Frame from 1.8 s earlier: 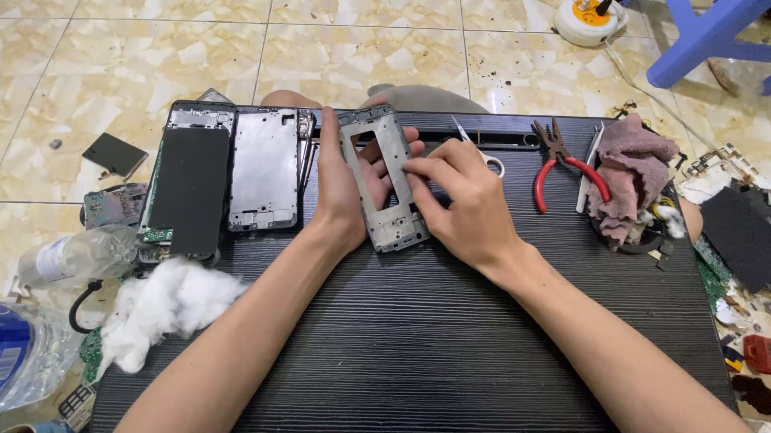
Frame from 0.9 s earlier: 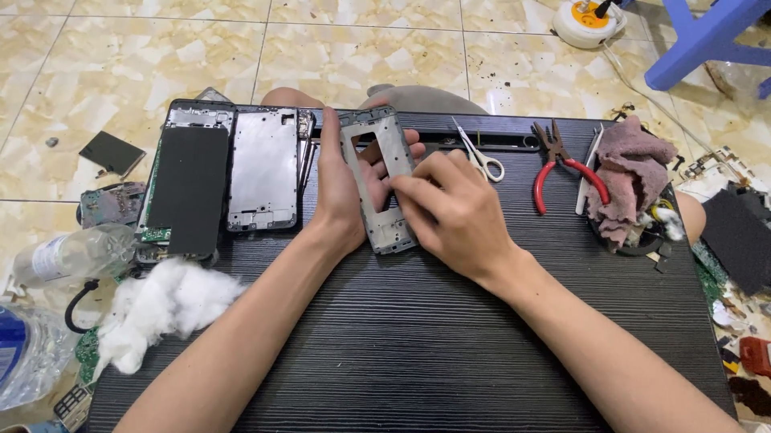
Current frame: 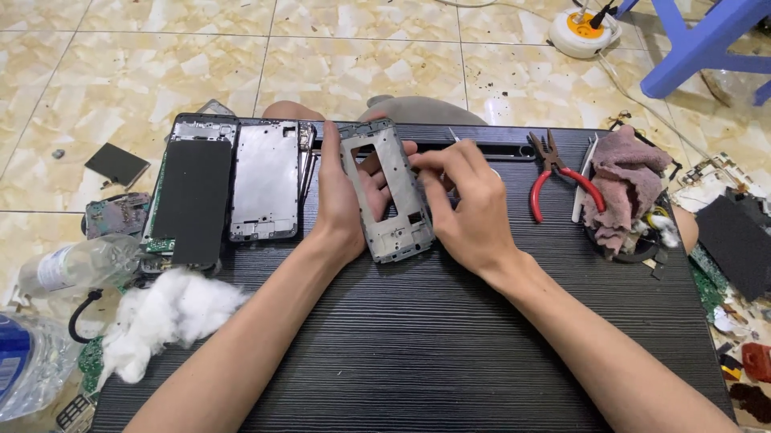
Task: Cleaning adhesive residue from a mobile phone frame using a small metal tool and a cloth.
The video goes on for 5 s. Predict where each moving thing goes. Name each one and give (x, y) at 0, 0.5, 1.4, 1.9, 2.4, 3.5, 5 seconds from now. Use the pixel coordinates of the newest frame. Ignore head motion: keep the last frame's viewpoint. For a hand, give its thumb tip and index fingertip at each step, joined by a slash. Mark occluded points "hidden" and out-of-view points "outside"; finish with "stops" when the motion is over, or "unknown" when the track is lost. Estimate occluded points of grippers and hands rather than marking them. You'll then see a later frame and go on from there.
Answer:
right hand: (426, 169)/(411, 163) (415, 184)/(399, 180) (405, 189)/(400, 182) (414, 184)/(402, 174) (413, 183)/(404, 168) (401, 189)/(396, 181) (410, 179)/(404, 177)

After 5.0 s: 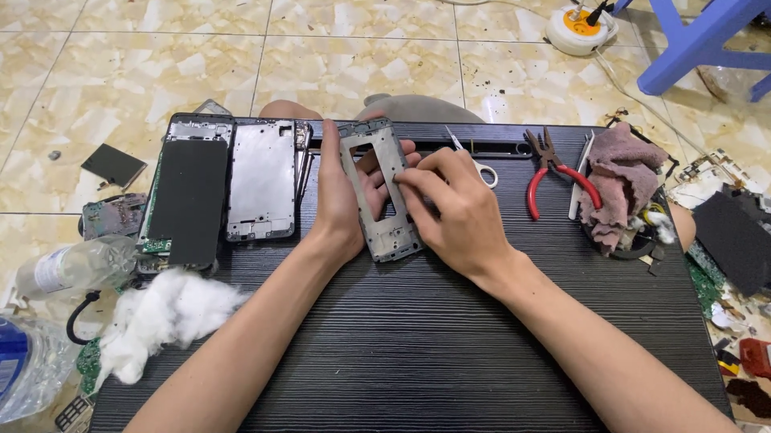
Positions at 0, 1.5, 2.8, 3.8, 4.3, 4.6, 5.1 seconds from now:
right hand: (405, 179)/(399, 177) (407, 183)/(399, 179) (397, 194)/(388, 191) stops

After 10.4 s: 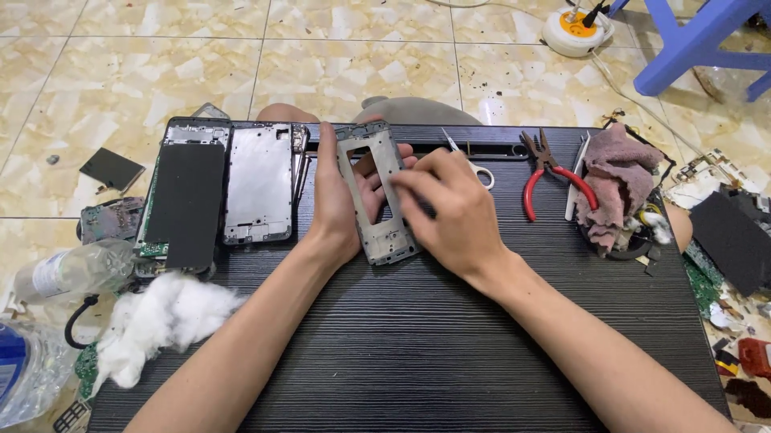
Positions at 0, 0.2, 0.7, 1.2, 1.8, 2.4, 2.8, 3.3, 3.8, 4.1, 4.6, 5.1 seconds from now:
gray metal phone frame with rectangular cutout: (375, 194) (374, 193) (374, 192) (376, 192) (375, 194) (382, 199) (379, 198) (381, 198) (382, 199) (380, 199) (378, 199) (380, 208)

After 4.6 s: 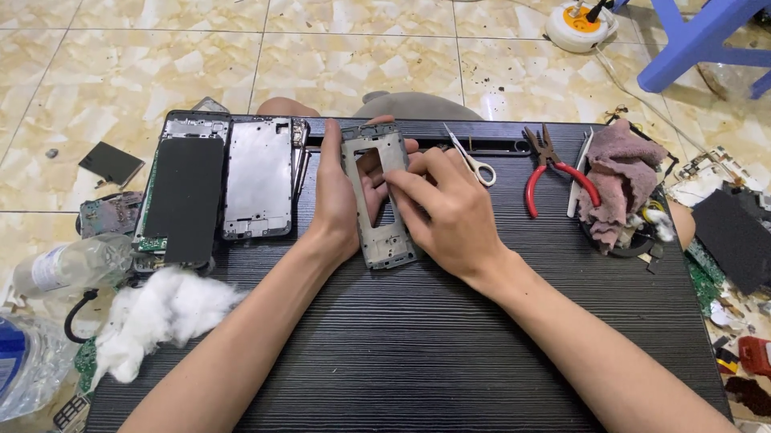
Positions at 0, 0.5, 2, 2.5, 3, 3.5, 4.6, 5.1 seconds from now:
gray metal phone frame with rectangular cutout: (379, 196) (382, 205) (389, 207) (394, 209) (397, 210) stops
left hand: (325, 124)/(389, 116) (336, 134)/(394, 125) (338, 133)/(398, 125) (345, 132)/(403, 126) (348, 133)/(407, 127) (350, 139)/(403, 128) (350, 152)/(397, 136) (351, 147)/(399, 132)
right hand: (395, 184)/(386, 178) (398, 181)/(386, 179) (407, 174)/(397, 171) (407, 175)/(399, 169) (414, 166)/(403, 159) (411, 165)/(404, 159) (405, 178)/(398, 172) (431, 161)/(421, 160)

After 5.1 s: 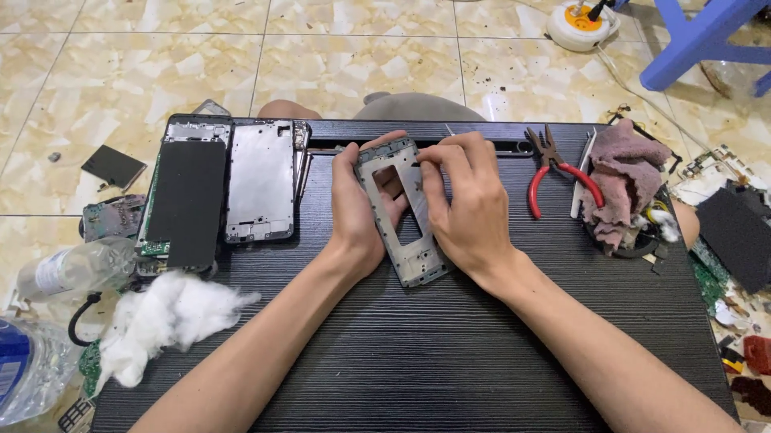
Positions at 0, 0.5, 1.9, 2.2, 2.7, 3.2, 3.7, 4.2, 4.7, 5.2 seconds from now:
left hand: (351, 148)/(399, 132) (350, 140)/(402, 130) stops
right hand: (431, 161)/(421, 160) (427, 167)/(420, 166) (420, 175)/(406, 173) (417, 178)/(404, 176) (420, 173)/(406, 172) (417, 175)/(403, 175) (421, 171)/(408, 170) (427, 166)/(414, 164) (424, 167)/(408, 166) (418, 175)/(404, 173)

